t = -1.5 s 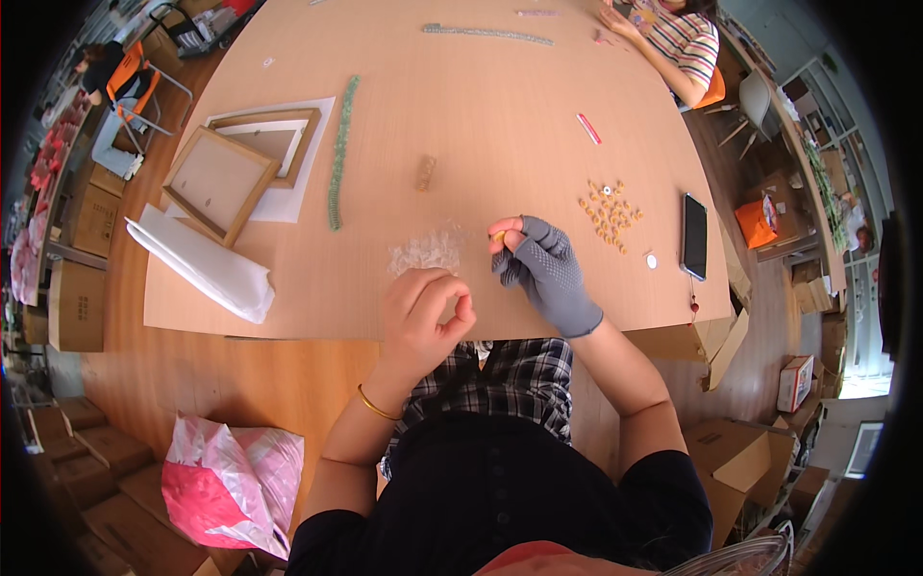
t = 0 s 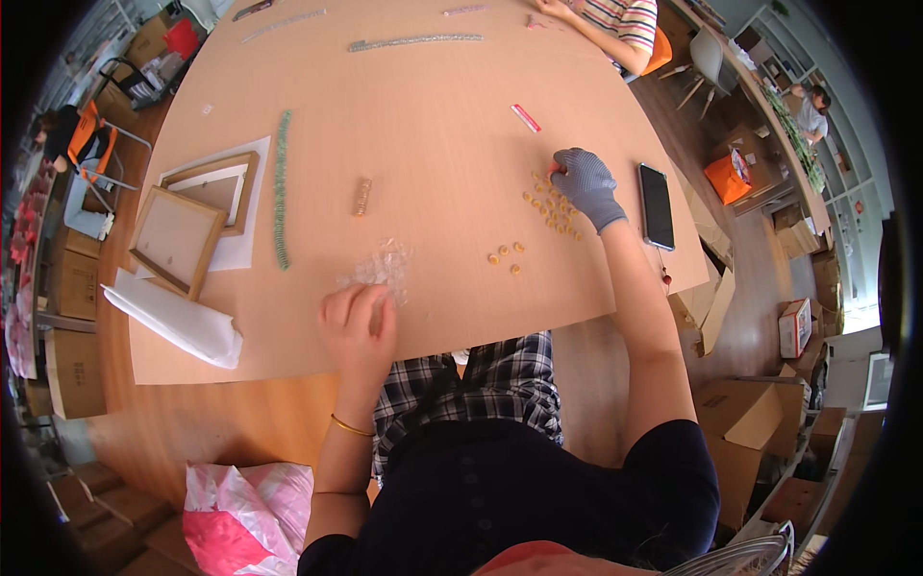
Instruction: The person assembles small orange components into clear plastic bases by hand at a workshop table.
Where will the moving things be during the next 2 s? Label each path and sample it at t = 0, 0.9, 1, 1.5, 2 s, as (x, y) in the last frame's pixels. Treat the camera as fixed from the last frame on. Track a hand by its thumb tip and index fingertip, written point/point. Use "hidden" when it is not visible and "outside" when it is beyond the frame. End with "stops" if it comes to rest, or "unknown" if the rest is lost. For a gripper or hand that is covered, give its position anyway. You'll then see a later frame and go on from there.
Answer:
small orange component: hidden (459, 300) (458, 303) (447, 311) (437, 319)
left hand: (388, 303)/(386, 293) (451, 310)/(446, 297) (449, 312)/(443, 299) (436, 318)/(438, 317) (431, 325)/(423, 328)
right hand: (552, 173)/(556, 169) (463, 311)/(450, 291) (461, 314)/(449, 296) (459, 330)/(450, 312) (449, 313)/(431, 312)

